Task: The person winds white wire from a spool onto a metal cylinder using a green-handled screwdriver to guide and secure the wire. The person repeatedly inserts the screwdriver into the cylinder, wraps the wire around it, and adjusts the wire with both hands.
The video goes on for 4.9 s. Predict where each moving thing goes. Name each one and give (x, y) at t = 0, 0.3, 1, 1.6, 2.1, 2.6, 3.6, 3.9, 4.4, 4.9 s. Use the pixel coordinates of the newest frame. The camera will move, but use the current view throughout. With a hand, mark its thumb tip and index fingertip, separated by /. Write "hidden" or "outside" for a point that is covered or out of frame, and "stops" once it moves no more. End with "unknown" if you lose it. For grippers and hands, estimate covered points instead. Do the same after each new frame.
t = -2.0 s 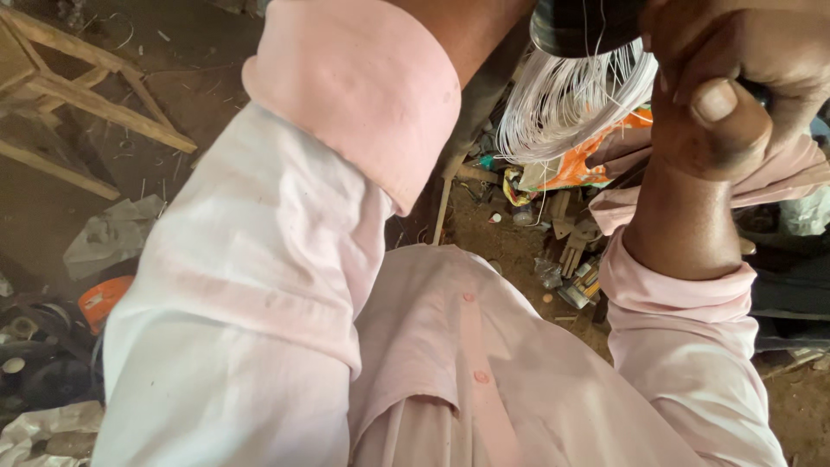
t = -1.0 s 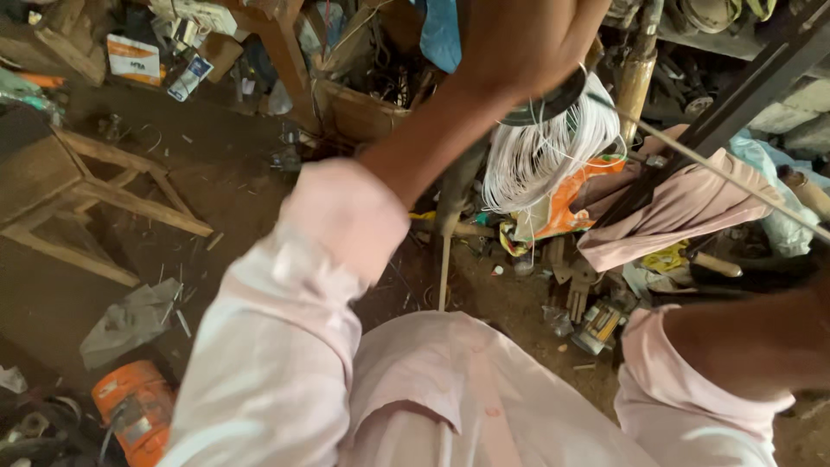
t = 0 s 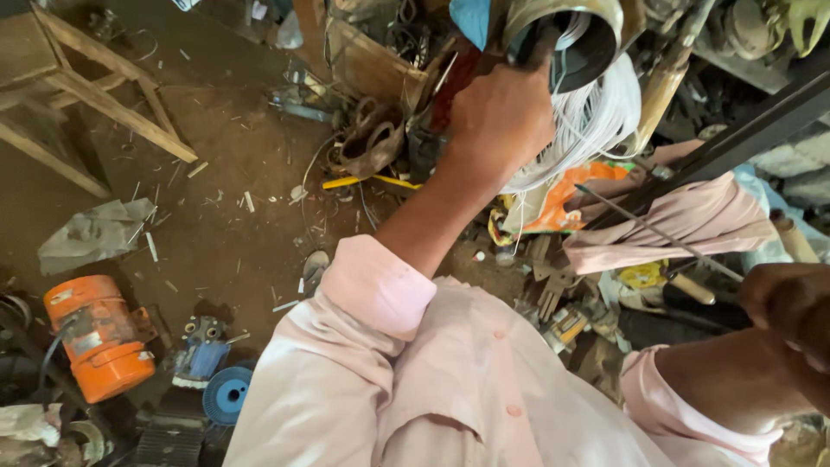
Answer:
green-handled screwdriver: (720, 269) (725, 316) (630, 401) (648, 365) (752, 318) (654, 188) (597, 116) (589, 103) (582, 122) (547, 106)
left hand: (528, 102)/(549, 29) (549, 220)/(565, 175) (452, 225)/(484, 219) (445, 198)/(462, 188) (529, 179)/(533, 118) (548, 135)/(535, 53) (543, 132)/(537, 39) (541, 130)/(538, 39) (532, 131)/(526, 36) (526, 130)/(518, 37)
right hand: (770, 362)/outside (782, 393)/(826, 367) (565, 344)/(561, 315) (674, 421)/(649, 359) (809, 391)/(788, 326) (642, 211)/(670, 175) (585, 129)/(601, 119) (578, 118)/(597, 106) (583, 168)/(582, 149) (530, 134)/(543, 133)

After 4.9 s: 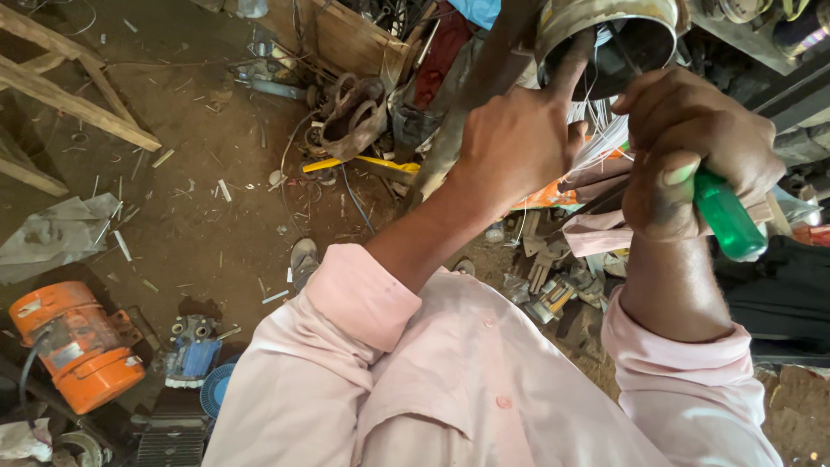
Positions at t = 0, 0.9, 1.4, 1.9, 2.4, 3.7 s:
green-handled screwdriver: (674, 132) (635, 133) (673, 135) (685, 138) (673, 159) (584, 164)
left hand: (582, 130)/(581, 30) (577, 127)/(562, 32) (580, 132)/(554, 27) (582, 132)/(549, 34) (584, 132)/(554, 30) (645, 10)/(605, 22)
right hand: (673, 172)/(648, 154) (649, 175)/(612, 153) (716, 169)/(654, 158) (732, 161)/(672, 157) (703, 201)/(659, 196) (561, 177)/(585, 144)

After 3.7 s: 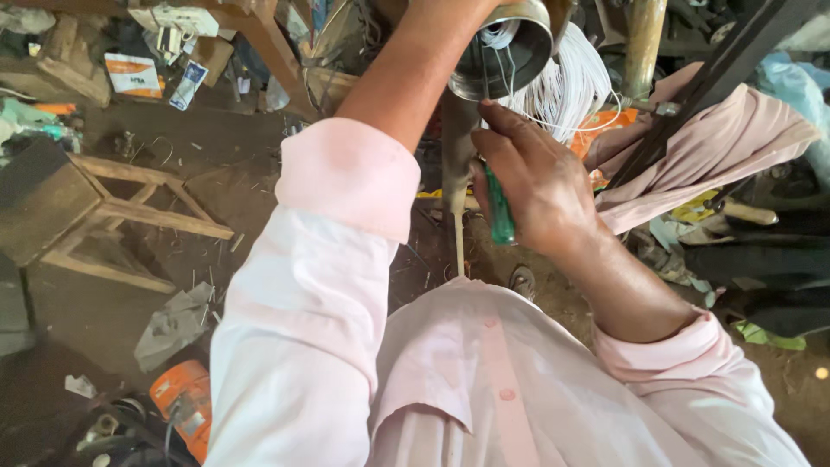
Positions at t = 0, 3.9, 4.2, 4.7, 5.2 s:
green-handled screwdriver: (492, 149) (525, 158) (526, 169) (512, 176) (510, 170)
right hand: (478, 167)/(482, 132) (498, 149)/(518, 141) (498, 166)/(518, 143) (471, 183)/(511, 159) (466, 182)/(511, 158)

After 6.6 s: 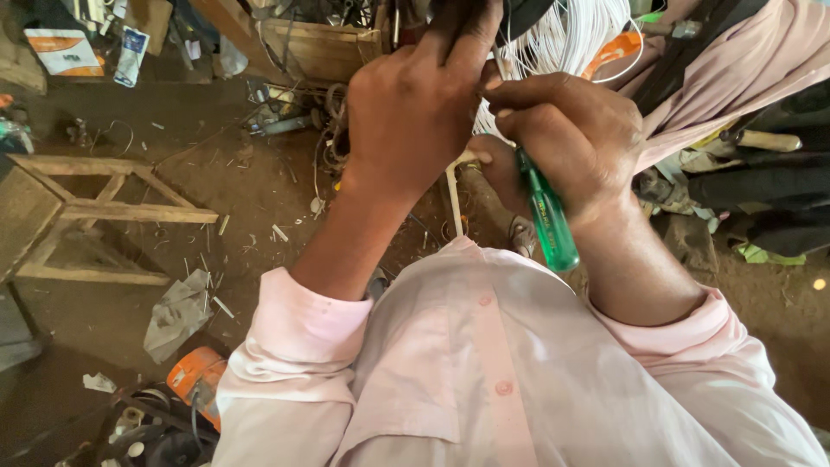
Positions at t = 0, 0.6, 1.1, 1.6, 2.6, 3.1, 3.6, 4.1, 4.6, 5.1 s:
green-handled screwdriver: (519, 143) (527, 120) (495, 154) (512, 122) (617, 0) (632, 18) (548, 165) (531, 159) (546, 133) (694, 142)
left hand: (481, 67)/outside (401, 202)/(384, 162) (372, 264)/(354, 222) (411, 305)/(382, 271) (415, 300)/(375, 266) (392, 313)/(352, 275) (388, 324)/(349, 283) (402, 327)/(364, 286) (395, 331)/(353, 294) (402, 336)/(364, 296)
right hand: (470, 133)/(511, 121) (514, 117)/(511, 85) (506, 158)/(511, 142) (516, 125)/(532, 113) outside outside (530, 164)/(539, 138) (531, 181)/(547, 165) (563, 159)/(577, 136) (659, 141)/(681, 125)

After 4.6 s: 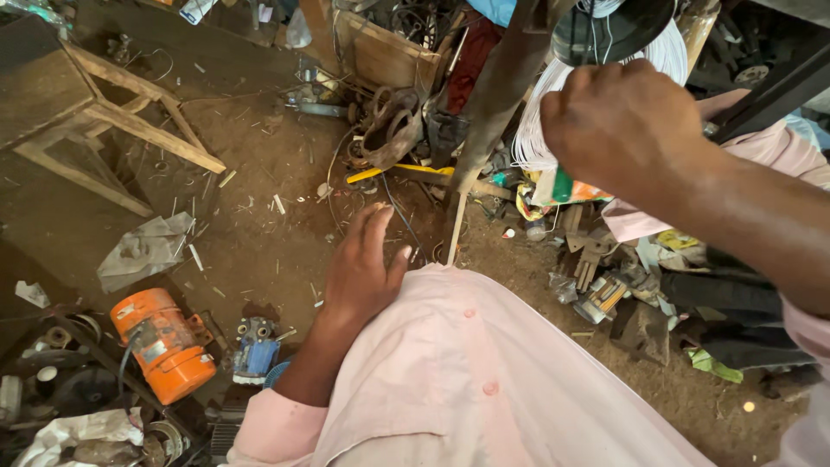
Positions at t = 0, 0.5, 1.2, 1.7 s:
green-handled screwdriver: (572, 110) (658, 105) (646, 123) outside
left hand: (406, 250)/(387, 206) (410, 256)/(393, 213) (435, 231)/(430, 181) (665, 164)/(663, 80)
right hand: (578, 131)/(591, 116) (640, 102)/(654, 93) (635, 117)/(651, 111) outside

